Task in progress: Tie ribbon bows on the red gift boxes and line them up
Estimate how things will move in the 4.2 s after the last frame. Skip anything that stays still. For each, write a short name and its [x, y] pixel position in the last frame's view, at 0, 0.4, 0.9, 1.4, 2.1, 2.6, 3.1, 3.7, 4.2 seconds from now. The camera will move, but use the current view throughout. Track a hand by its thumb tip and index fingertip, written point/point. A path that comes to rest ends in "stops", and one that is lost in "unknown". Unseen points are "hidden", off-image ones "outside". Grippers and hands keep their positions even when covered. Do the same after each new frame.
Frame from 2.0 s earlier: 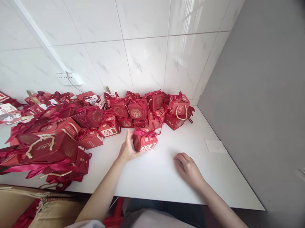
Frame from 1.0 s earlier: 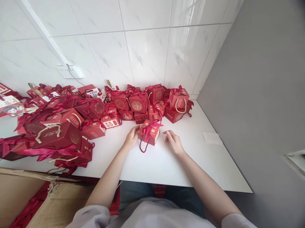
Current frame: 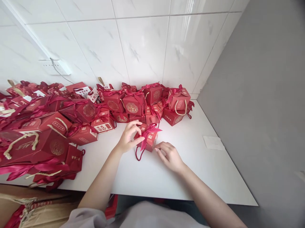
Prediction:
small red gift box with ribbon bow: [147, 137] [146, 136] [145, 138] [146, 140] [146, 144] stops
left hand: [143, 137]/[140, 136] [139, 131]/[138, 137] [140, 131]/[134, 139] [146, 136]/[139, 140] [147, 140]/[140, 142] [147, 144]/[148, 140] [147, 146]/[148, 138] [145, 139]/[143, 133] [146, 153]/[144, 161]
right hand: [157, 149]/[154, 151] [142, 150]/[139, 140] [149, 150]/[143, 148] [146, 156]/[139, 156] [150, 141]/[149, 134] [152, 143]/[151, 135] [155, 140]/[152, 135] [156, 141]/[152, 137] [152, 145]/[150, 134]

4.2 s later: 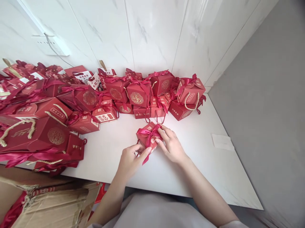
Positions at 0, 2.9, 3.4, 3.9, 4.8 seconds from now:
small red gift box with ribbon bow: [148, 137] [151, 140] stops
left hand: [150, 149]/[147, 157] [133, 142]/[130, 150] [131, 141]/[130, 145] [150, 133]/[148, 133] [152, 134]/[145, 138]

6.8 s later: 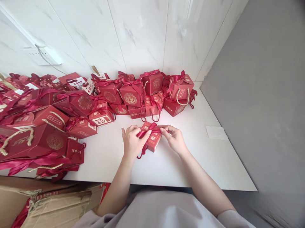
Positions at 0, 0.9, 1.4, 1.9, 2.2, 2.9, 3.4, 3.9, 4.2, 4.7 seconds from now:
small red gift box with ribbon bow: [151, 137] [152, 137] [154, 141] [156, 144] [156, 145] [156, 145] [155, 145] [155, 147] [156, 147] [158, 147]
left hand: [149, 132]/[144, 135] [150, 131]/[147, 135] [148, 127]/[152, 135] [156, 140]/[150, 140] [143, 136]/[140, 135] [141, 146]/[135, 158] [144, 150]/[139, 158] [144, 153]/[138, 160] [138, 154]/[139, 147] [154, 142]/[150, 143]
right hand: [161, 128]/[163, 135] [165, 126]/[165, 132] [173, 121]/[168, 126] [162, 133]/[161, 140] [161, 133]/[162, 142] [159, 135]/[164, 143] [159, 135]/[164, 143] [158, 137]/[164, 144] [167, 130]/[164, 141] [161, 136]/[165, 144]

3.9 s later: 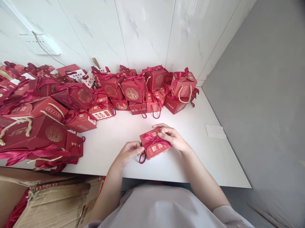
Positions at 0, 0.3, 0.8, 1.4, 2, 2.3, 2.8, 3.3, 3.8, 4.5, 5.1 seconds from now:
left hand: [144, 148]/[138, 155] [138, 149]/[139, 142] [154, 138]/[150, 139] [149, 134]/[148, 141] [149, 134]/[151, 139] [149, 135]/[150, 142] [147, 134]/[144, 144] [146, 132]/[144, 141] [151, 132]/[151, 131] [154, 138]/[155, 139] [159, 145]/[159, 144]
right hand: [159, 133]/[164, 141] [168, 127]/[164, 137] [162, 132]/[165, 140] [165, 127]/[171, 137] [163, 133]/[173, 140] [163, 135]/[173, 142] [162, 133]/[171, 140] [163, 132]/[172, 139] [168, 124]/[166, 131] [161, 135]/[163, 141] [161, 134]/[163, 140]

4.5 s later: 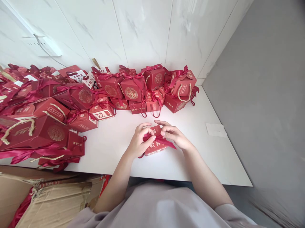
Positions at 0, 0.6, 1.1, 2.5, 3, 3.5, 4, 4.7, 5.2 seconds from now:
small red gift box with ribbon bow: [154, 141] [156, 146] [157, 146] [151, 139] [151, 140] [155, 142] [158, 120] [156, 125] [154, 122]
left hand: [154, 137]/[154, 137] [159, 144]/[158, 142] [145, 139]/[141, 146] [149, 154]/[149, 158] [134, 142]/[134, 148] [146, 142]/[146, 146] [146, 123]/[148, 132] [142, 140]/[141, 133] [153, 133]/[153, 119]
right hand: [160, 133]/[163, 140] [161, 132]/[162, 139] [164, 130]/[159, 139] [165, 124]/[158, 119] [167, 132]/[165, 134] [166, 126]/[163, 127] [171, 119]/[170, 118] [168, 135]/[169, 114] [159, 132]/[165, 111]

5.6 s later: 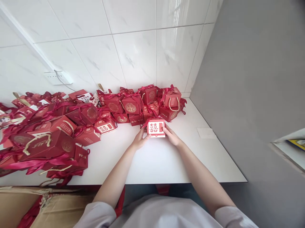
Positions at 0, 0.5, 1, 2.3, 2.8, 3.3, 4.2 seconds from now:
small red gift box with ribbon bow: [156, 127] [156, 127] [147, 131] [145, 126] [148, 126] [151, 125] [151, 126]
left hand: [151, 134]/[148, 124] [151, 133]/[148, 124] [144, 128]/[151, 125] [138, 128]/[150, 128] [141, 130]/[153, 135] [142, 129]/[147, 141] [143, 129]/[146, 142]
right hand: [163, 127]/[159, 122] [163, 127]/[160, 121] [159, 131]/[159, 120] [157, 131]/[157, 123] [159, 129]/[158, 121] [160, 128]/[155, 130] [158, 131]/[156, 127]

